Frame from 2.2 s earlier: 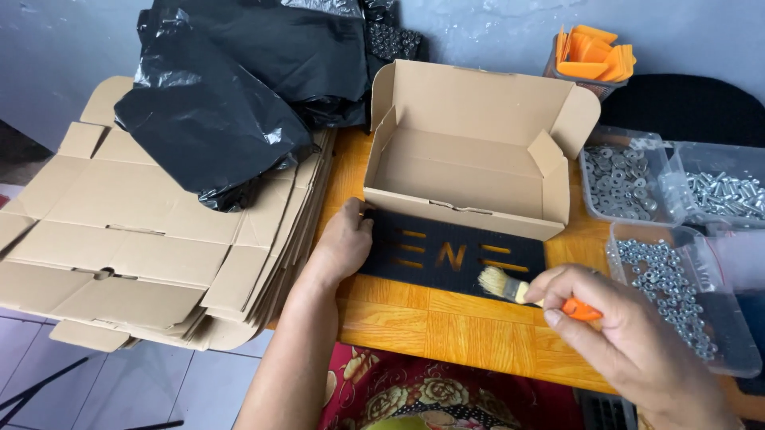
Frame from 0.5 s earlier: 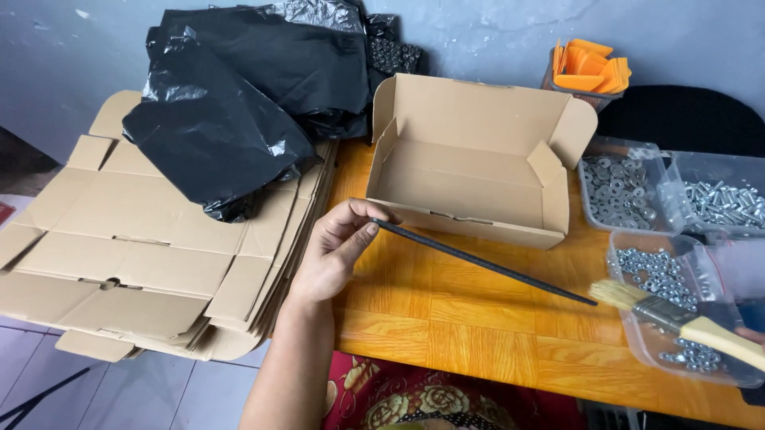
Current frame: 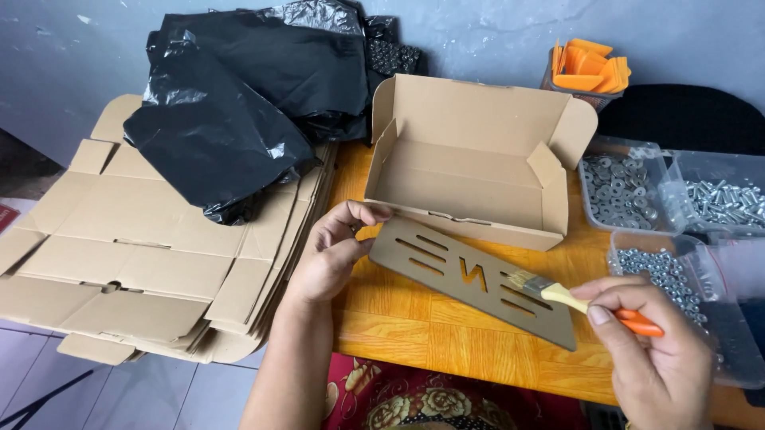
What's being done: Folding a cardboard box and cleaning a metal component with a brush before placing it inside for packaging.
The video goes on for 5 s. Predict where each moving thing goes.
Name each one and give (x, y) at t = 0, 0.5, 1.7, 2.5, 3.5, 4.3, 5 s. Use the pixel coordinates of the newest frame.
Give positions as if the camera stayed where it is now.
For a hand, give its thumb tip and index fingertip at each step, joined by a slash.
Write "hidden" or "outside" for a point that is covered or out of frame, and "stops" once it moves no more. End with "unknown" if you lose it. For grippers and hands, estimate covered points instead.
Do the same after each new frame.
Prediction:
black slotted plate with N cutout and tan back: (472, 278) (445, 270) (447, 254) (442, 264) (442, 264) (442, 262) (440, 268)
paintbrush with orange-tipped handle: (574, 300) (497, 285) (427, 266) (512, 318) (609, 291) (401, 260) (580, 311)
left hand: (364, 252)/(372, 228) (373, 223)/(355, 200) (362, 210)/(361, 198) (363, 210)/(365, 197) (367, 211)/(363, 199) (345, 199)/(361, 199) (366, 213)/(360, 203)
right hand: (597, 305)/(590, 313) (521, 314)/(512, 306) (454, 296)/(448, 290) (532, 338)/(518, 332) (612, 300)/(600, 291) (424, 294)/(417, 285) (582, 334)/(571, 322)

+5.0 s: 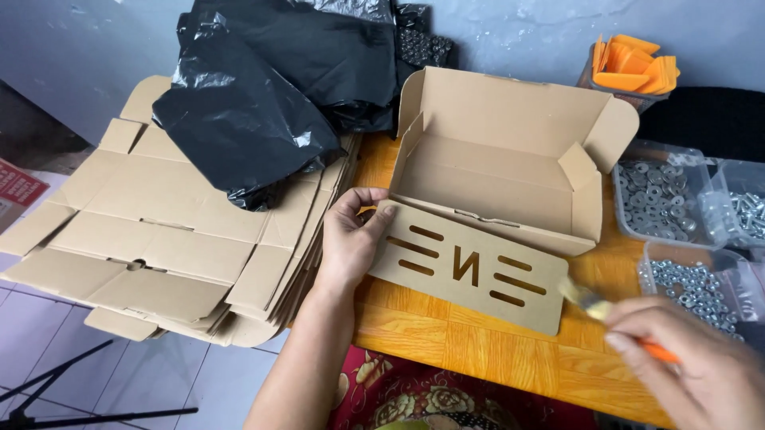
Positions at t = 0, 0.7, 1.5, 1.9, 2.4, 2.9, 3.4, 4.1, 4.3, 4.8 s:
black slotted plate with N cutout and tan back: (466, 266) (469, 270) (469, 268) (472, 258) (506, 261) (510, 276) (496, 274) (470, 281) stops
paintbrush with orange-tipped handle: (616, 320) (655, 350) (621, 300) (611, 299) (631, 267) (614, 270) (599, 265) (536, 273) (472, 261) (472, 262)
left hand: (392, 206)/(387, 195) (396, 208)/(392, 200) (394, 207)/(395, 200) (385, 211)/(383, 206) (357, 192)/(417, 209) (420, 243)/(420, 231) (418, 261)/(418, 237) (410, 229)/(405, 229) (408, 231)/(407, 227) (409, 224)/(406, 226)
right hand: (617, 344)/(605, 331) (678, 339)/(654, 337) (665, 312)/(659, 289) (611, 348)/(618, 312) (598, 303)/(602, 289) (593, 288)/(594, 280) (582, 283)/(591, 272) (578, 271)/(586, 259) (503, 256)/(511, 242) (505, 271)/(510, 256)

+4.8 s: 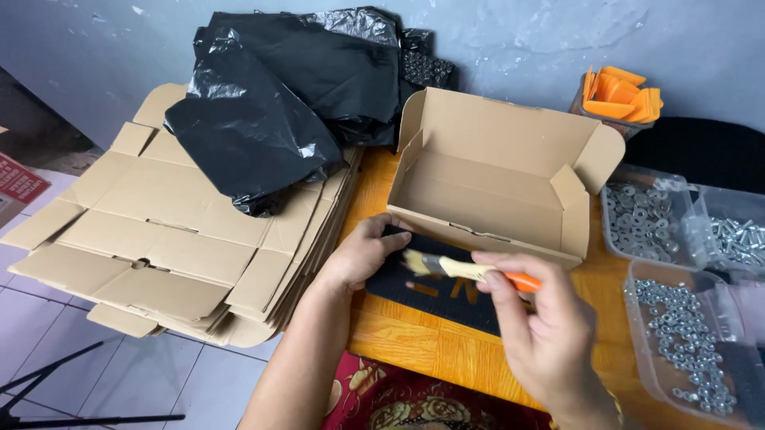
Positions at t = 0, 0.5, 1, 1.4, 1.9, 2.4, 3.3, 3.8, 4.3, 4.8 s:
black slotted plate with N cutout and tan back: (464, 288) (467, 287) (463, 283) (460, 282) (460, 280) (458, 281) (460, 277) (459, 278) (459, 276) (467, 273)
paintbrush with orange-tipped handle: (471, 271) (517, 273) (601, 291) (577, 285) (569, 321) (616, 313) (608, 280) (625, 298) (547, 278) (592, 302)
left hand: (411, 234)/(408, 236) (410, 234)/(409, 236) (405, 230)/(406, 231) (402, 232)/(402, 232) (402, 229)/(400, 230) (400, 229)/(399, 230) (402, 225)/(401, 227) (403, 222)/(401, 225) (404, 220)/(401, 221) (413, 221)/(410, 218)
right hand: (502, 281)/(507, 267) (544, 281)/(550, 268) (615, 276)/(616, 269) (591, 273)/(589, 261) (585, 298)/(583, 286) (629, 290)/(633, 281) (626, 283)/(630, 273) (633, 284)/(626, 274) (567, 292)/(565, 278) (607, 299)/(600, 287)

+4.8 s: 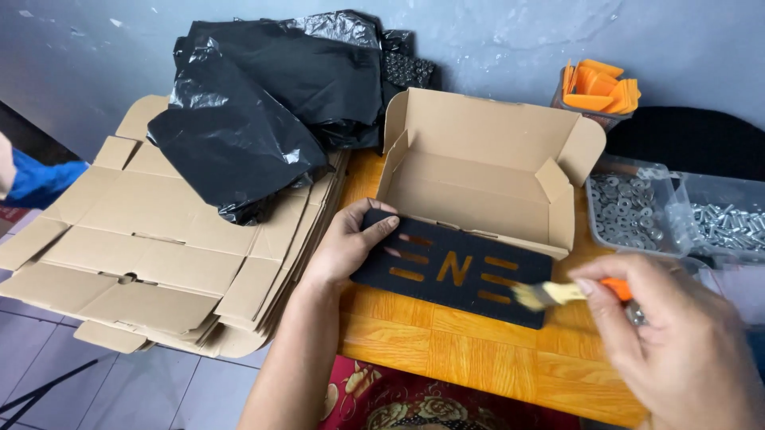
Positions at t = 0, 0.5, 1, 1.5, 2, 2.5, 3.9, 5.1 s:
black slotted plate with N cutout and tan back: (453, 269) (461, 260) (464, 251) (483, 228) (486, 221) (470, 222) (453, 212) (453, 219)
paintbrush with orange-tipped handle: (571, 291) (518, 246) (591, 274) (482, 203) (466, 199) (453, 232) (473, 253) (504, 147)
left hand: (398, 220)/(395, 217) (407, 204)/(410, 200) (408, 203)/(407, 182) (430, 131)/(435, 140) (430, 135)/(433, 133) (428, 122)/(447, 127) (418, 127)/(434, 133) (425, 131)/(439, 137)
right hand: (586, 287)/(579, 276) (536, 265)/(547, 235) (614, 294)/(623, 258) (490, 255)/(493, 234) (478, 253)/(471, 225) (465, 293)/(452, 263) (478, 312)/(471, 282) (501, 175)/(502, 154)

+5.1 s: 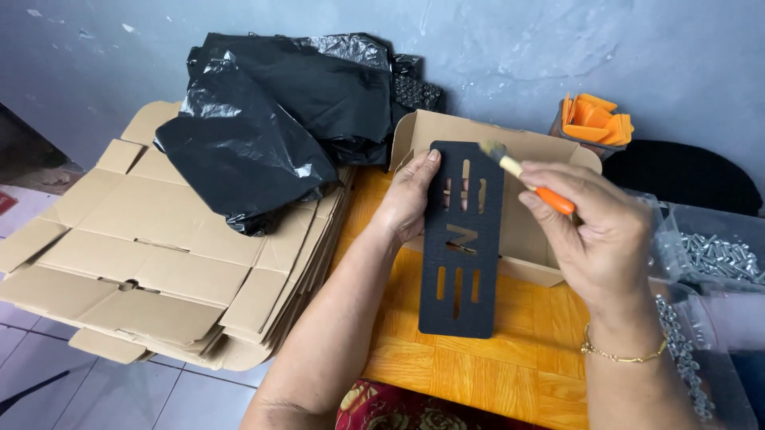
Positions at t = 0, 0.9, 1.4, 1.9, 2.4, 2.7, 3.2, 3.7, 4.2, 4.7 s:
black slotted plate with N cutout and tan back: (461, 240) (456, 230) (452, 226) (441, 214) (448, 222) (440, 213) (437, 198) (444, 201) (453, 216) (457, 211)
paintbrush with orange-tipped handle: (525, 176) (522, 256) (502, 262) (506, 280) (520, 264) (571, 315) (495, 331) (491, 356) (518, 351) (477, 309)
left hand: (438, 154)/(450, 160) (426, 146)/(442, 152) (417, 145)/(430, 150) (384, 141)/(401, 147) (393, 146)/(409, 164) (379, 144)/(397, 160) (356, 153)/(378, 151) (364, 152)/(389, 155) (387, 152)/(409, 159) (379, 163)/(400, 165)
right hand: (521, 202)/(523, 182) (523, 261)/(522, 243) (510, 291)/(502, 268) (511, 346)/(501, 313) (531, 318)/(525, 288) (582, 353)/(573, 315) (494, 374)/(500, 351) (511, 385)/(510, 355) (521, 358)/(513, 329) (492, 325)/(497, 308)

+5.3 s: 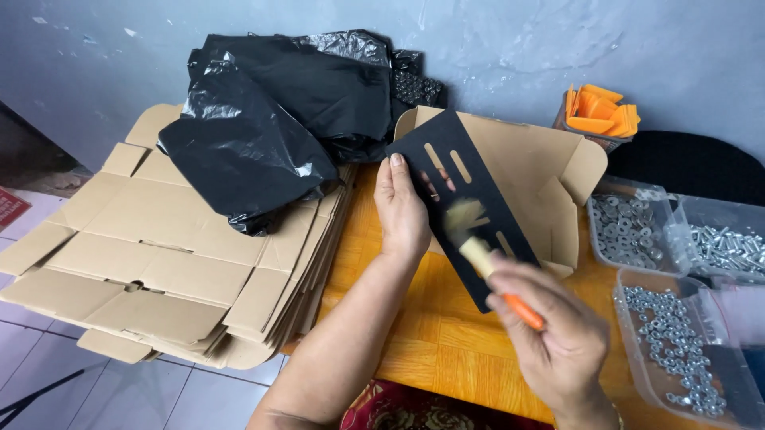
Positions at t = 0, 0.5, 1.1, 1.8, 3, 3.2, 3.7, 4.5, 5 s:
black slotted plate with N cutout and tan back: (465, 214) (462, 213) (456, 207) (446, 199) (448, 193) (451, 191) (454, 189) (456, 186) (486, 175)
paintbrush with orange-tipped handle: (491, 269) (525, 283) (515, 328) (512, 373) (730, 346) (711, 351) (705, 352) (705, 352) hidden
left hand: (392, 156)/(416, 158) (387, 155)/(409, 160) (379, 152)/(401, 152) (363, 152)/(385, 161) (365, 152)/(384, 145) (365, 153)/(383, 147) (364, 162)/(377, 161) (366, 164)/(378, 162) (398, 150)/(394, 148)
right hand: (496, 299)/(503, 280) (529, 298)/(535, 280) (512, 366)/(519, 343) (515, 388)/(524, 363) (734, 374)/(740, 355) (715, 385)/(718, 364) (534, 307)/(567, 248) (477, 252)/(496, 158) (512, 242)/(514, 145)

